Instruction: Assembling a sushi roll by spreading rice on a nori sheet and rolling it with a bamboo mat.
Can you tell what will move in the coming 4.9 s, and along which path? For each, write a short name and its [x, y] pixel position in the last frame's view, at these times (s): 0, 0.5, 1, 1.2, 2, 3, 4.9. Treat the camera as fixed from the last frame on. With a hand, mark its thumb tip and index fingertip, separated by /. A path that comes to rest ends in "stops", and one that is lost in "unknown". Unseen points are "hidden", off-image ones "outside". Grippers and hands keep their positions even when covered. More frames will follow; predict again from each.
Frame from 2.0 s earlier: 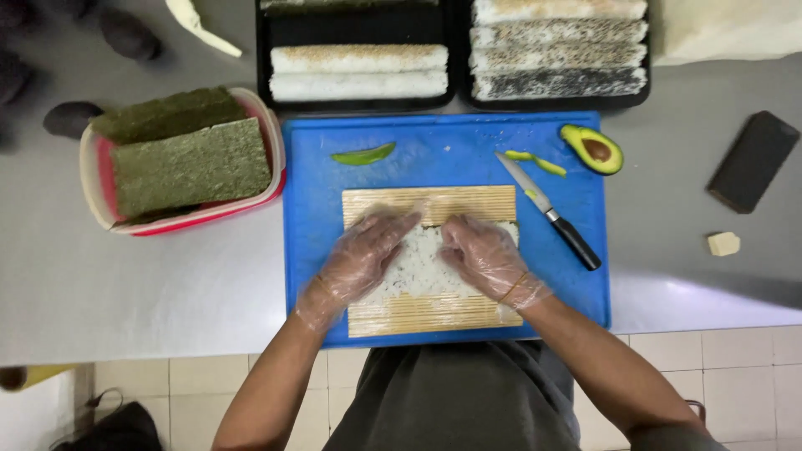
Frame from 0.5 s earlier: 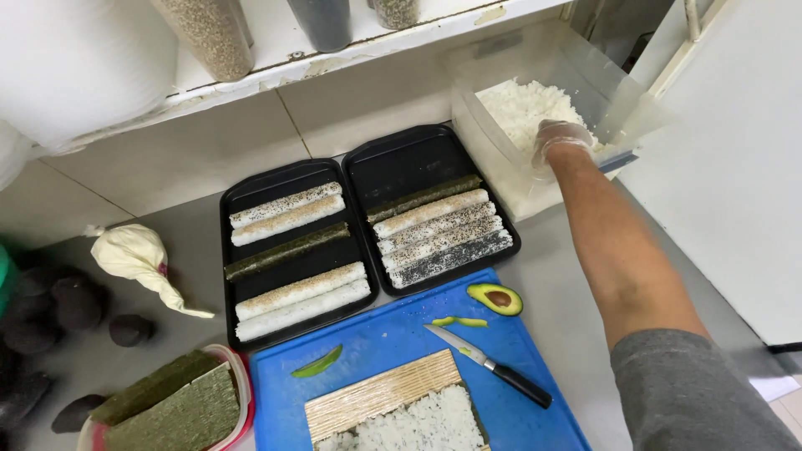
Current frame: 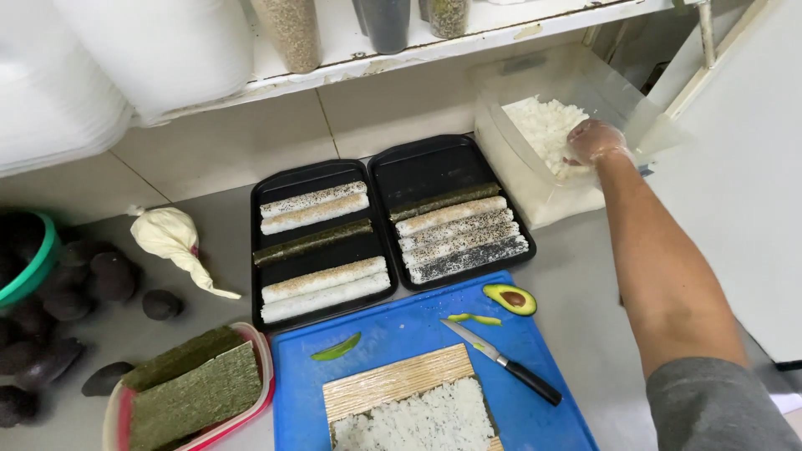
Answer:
handful of white rice: [575, 153] [581, 152] [447, 358] [392, 426] hidden hidden hidden
right hand: [568, 137]/[568, 138] [569, 140]/[573, 137] [437, 374]/[428, 353] [378, 439]/[368, 424] outside outside/[478, 446] outside

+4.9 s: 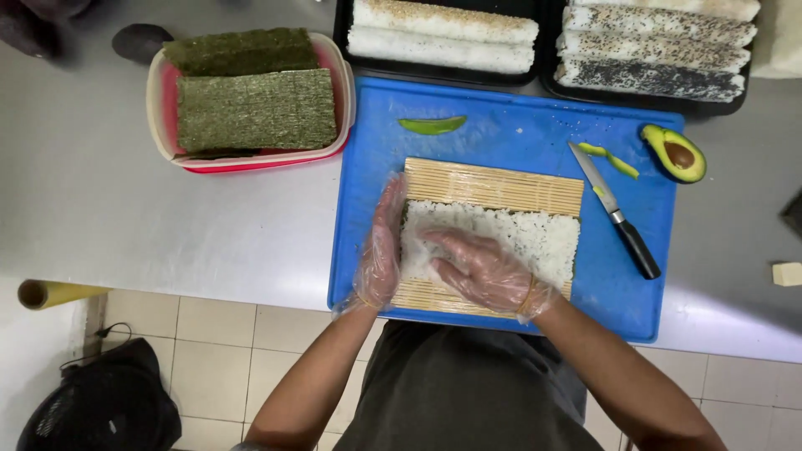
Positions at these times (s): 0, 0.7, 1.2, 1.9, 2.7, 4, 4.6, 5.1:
bamboo sushi mat: [487, 239] [481, 246] [481, 257] [485, 259] [483, 262] [489, 244] [501, 236] [499, 240]
left hand: [387, 225]/[396, 184] [482, 285]/[469, 220] [490, 248]/[487, 243] [494, 252]/[478, 187] [491, 271]/[484, 189] [467, 220]/[479, 206] [499, 219]/[477, 168] [522, 244]/[501, 177]
right hand: [431, 266]/[419, 238] [492, 185]/[494, 173] [504, 245]/[495, 233] [547, 290]/[550, 274] [551, 314]/[581, 284] [479, 252]/[509, 204] [468, 251]/[502, 206] [561, 231]/[537, 198]

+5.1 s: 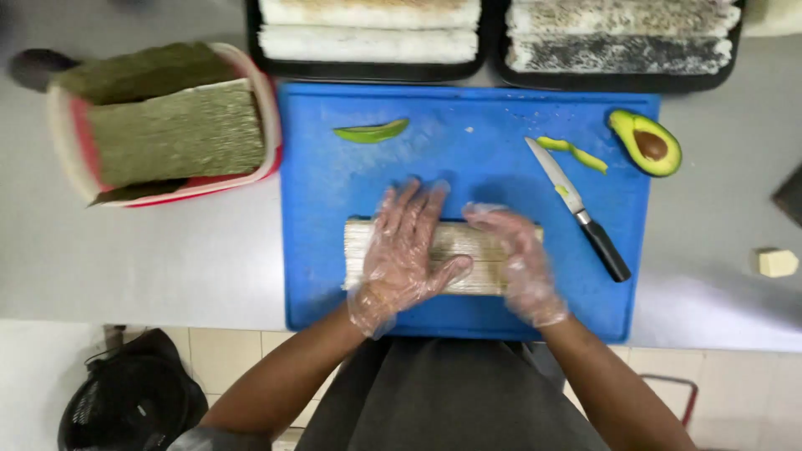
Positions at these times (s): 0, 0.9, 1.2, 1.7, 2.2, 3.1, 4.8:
nori sheet spread with rice: [438, 281] [438, 281] [438, 281] [441, 252] stops
left hand: [469, 257]/[442, 187] [306, 259]/[325, 212] [350, 265]/[350, 210] [396, 248]/[388, 222] [377, 275]/[392, 265] [422, 250]/[388, 196] [425, 226]/[442, 228]
right hand: [503, 248]/[483, 205] [534, 294]/[535, 285] [501, 267]/[517, 220] [487, 253]/[500, 218] [500, 279]/[493, 266] [468, 265]/[501, 221] [454, 331]/[457, 325]

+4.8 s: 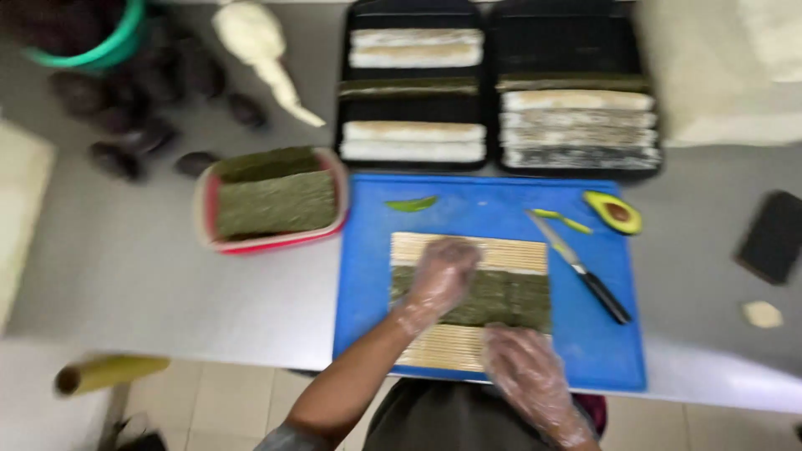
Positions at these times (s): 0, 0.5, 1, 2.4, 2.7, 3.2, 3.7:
left hand: [457, 273]/[471, 272] [482, 287]/[479, 261] [473, 300]/[468, 243] [487, 348]/[490, 325] [471, 320]/[476, 313] [451, 271]/[450, 266] [475, 301]/[476, 272]
right hand: [487, 355]/[489, 349] [482, 346]/[482, 339] [486, 336]/[485, 334] [482, 332]/[503, 353] [482, 328]/[504, 348] [511, 328]/[529, 357] [550, 325]/[518, 322]

